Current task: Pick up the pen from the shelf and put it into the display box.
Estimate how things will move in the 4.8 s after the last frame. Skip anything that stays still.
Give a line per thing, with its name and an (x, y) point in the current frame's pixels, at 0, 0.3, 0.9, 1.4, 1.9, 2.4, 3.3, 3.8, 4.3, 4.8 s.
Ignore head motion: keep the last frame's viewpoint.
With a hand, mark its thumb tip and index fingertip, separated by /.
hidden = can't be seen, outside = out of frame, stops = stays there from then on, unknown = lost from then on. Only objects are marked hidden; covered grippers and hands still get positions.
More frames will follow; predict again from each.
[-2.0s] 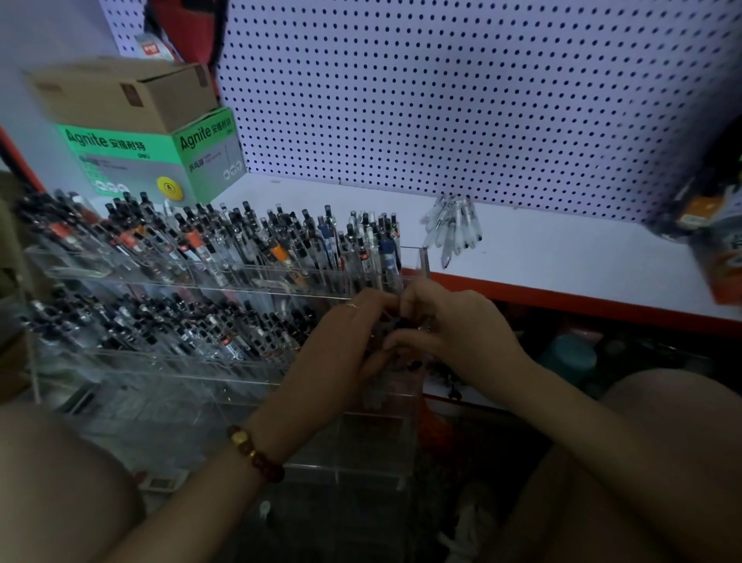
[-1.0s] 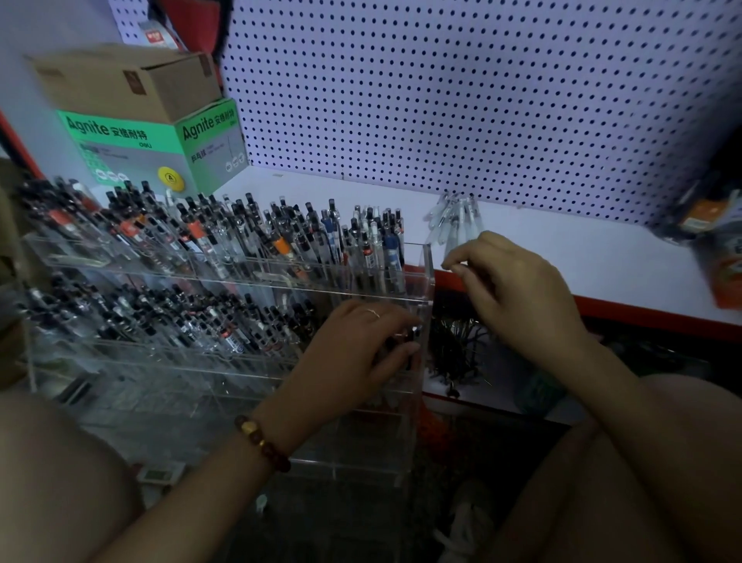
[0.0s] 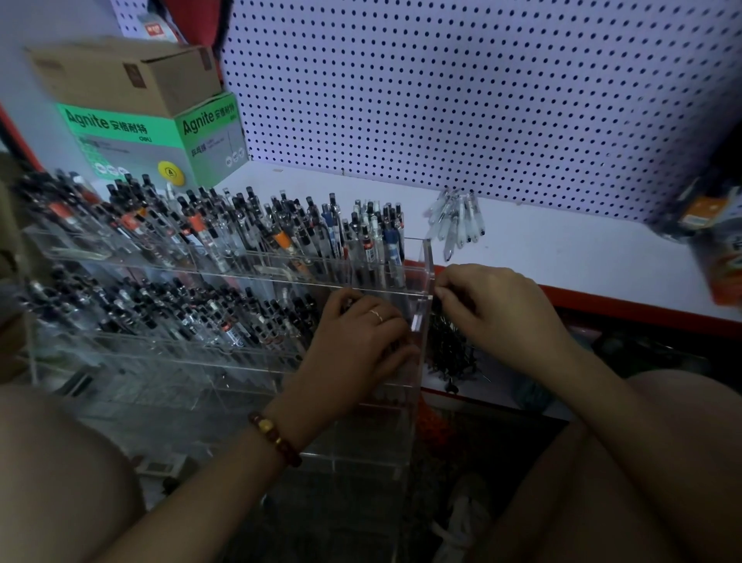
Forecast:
clear pen with black clip: hidden hidden hidden (479, 214) (493, 210) (477, 102) (427, 101) (399, 131) (354, 217) (429, 270)
white pen: hidden hidden hidden hidden (496, 178) (499, 180) (503, 182) (442, 125) (370, 224) (438, 275)
left hand: (414, 344)/(402, 337) (384, 319)/(403, 290) (394, 319)/(400, 302) (440, 169)/(466, 110) (457, 161)/(474, 158) (470, 113)/(487, 128) (439, 108)/(446, 115) (418, 146)/(429, 145) (366, 247)/(378, 228) (393, 336)/(402, 311)
right hand: (438, 288)/(439, 298) (438, 290)/(439, 299) (439, 290)/(437, 302) (493, 222)/(502, 233) (491, 224)/(508, 222) (448, 168)/(460, 170) (484, 209)/(497, 217) (404, 191)/(399, 195) (360, 249)/(374, 263) (420, 237)/(420, 256)

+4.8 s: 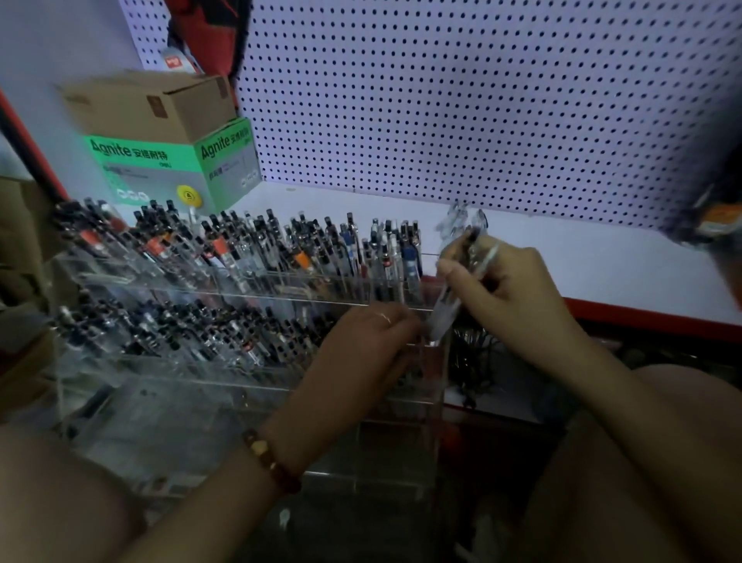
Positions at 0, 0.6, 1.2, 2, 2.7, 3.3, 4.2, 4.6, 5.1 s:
clear pen with black clip: (451, 287) (421, 340) hidden hidden hidden hidden hidden hidden hidden
white pen: (463, 293) (434, 332) hidden hidden hidden hidden hidden hidden hidden
small bunch of clear pens: (473, 234) (473, 234) (473, 234) (486, 235) (490, 249) (478, 147) outside (38, 315) (53, 345)
left hand: (415, 352)/(423, 327) (408, 335)/(403, 321) (406, 347)/(428, 318) (398, 325)/(433, 281) (394, 250)/(415, 261) (415, 158)/(430, 118) outside (62, 350)/(48, 332) (92, 378)/(77, 357)
right hand: (441, 254)/(441, 272) (409, 304)/(421, 300) (490, 251)/(474, 256) (481, 253)/(500, 225) (467, 252)/(502, 226) (448, 152)/(453, 167) outside outside/(27, 284) (17, 345)/(34, 306)

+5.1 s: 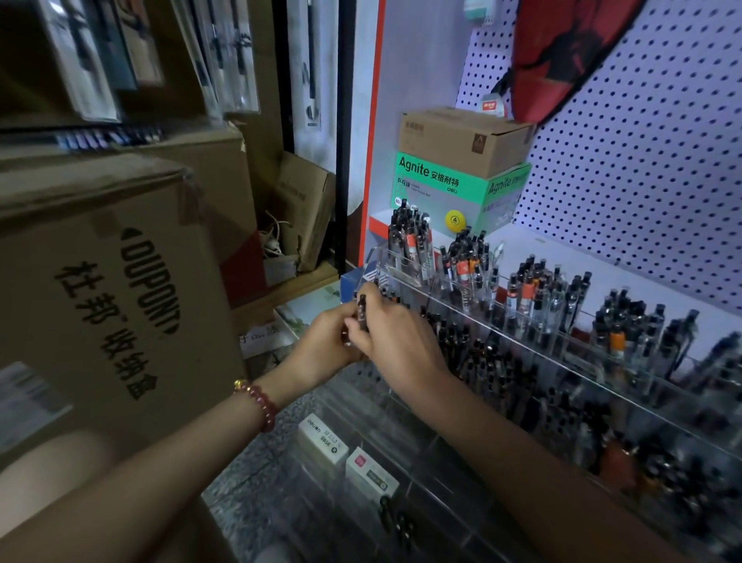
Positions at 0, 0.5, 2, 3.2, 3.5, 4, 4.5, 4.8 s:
left hand: (363, 351)/(370, 333) (352, 368)/(356, 355) (679, 216)/(694, 221) outside outside outside outside outside
right hand: (347, 307)/(360, 281) (347, 331)/(365, 315) outside outside outside outside outside outside

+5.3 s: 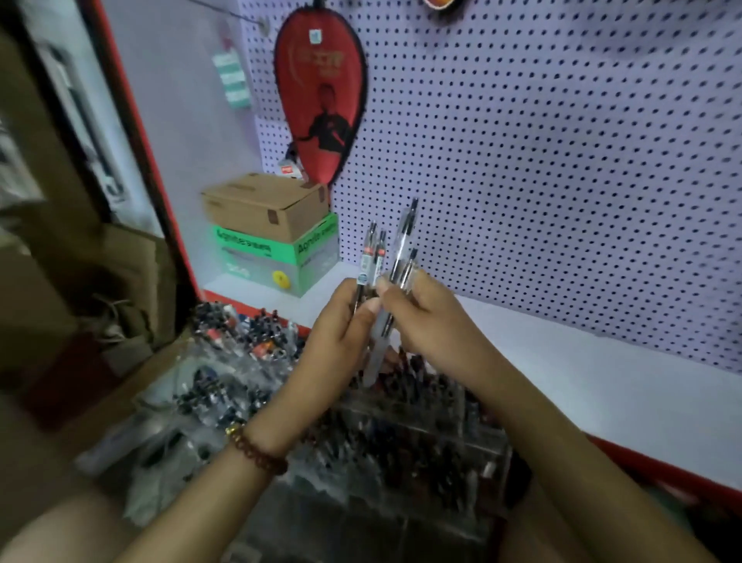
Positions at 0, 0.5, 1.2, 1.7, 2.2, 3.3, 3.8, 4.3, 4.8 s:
pair of orange-banded pens: (365, 284) (157, 400) (200, 460) (180, 466) (181, 472) (190, 475) (191, 477) (184, 473) (184, 472)
pair of clear black-tipped pens: (392, 290) (173, 390) (206, 462) (198, 470) (200, 473) (205, 485) (209, 486) (199, 482) (198, 478)
left hand: (379, 292)/(374, 305) (196, 449)/(197, 384) (163, 495)/(188, 477) (136, 489)/(179, 462) (168, 475)/(172, 433) (192, 469)/(185, 459) (189, 468)/(189, 446) (154, 470)/(169, 462) (156, 470)/(174, 455)
right hand: (372, 276)/(374, 294) (157, 373)/(162, 367) (188, 459)/(196, 453) (174, 479)/(204, 471) (211, 479)/(213, 483) (219, 493)/(214, 456) (217, 489)/(217, 462) (216, 487)/(197, 474) (213, 487)/(199, 466)

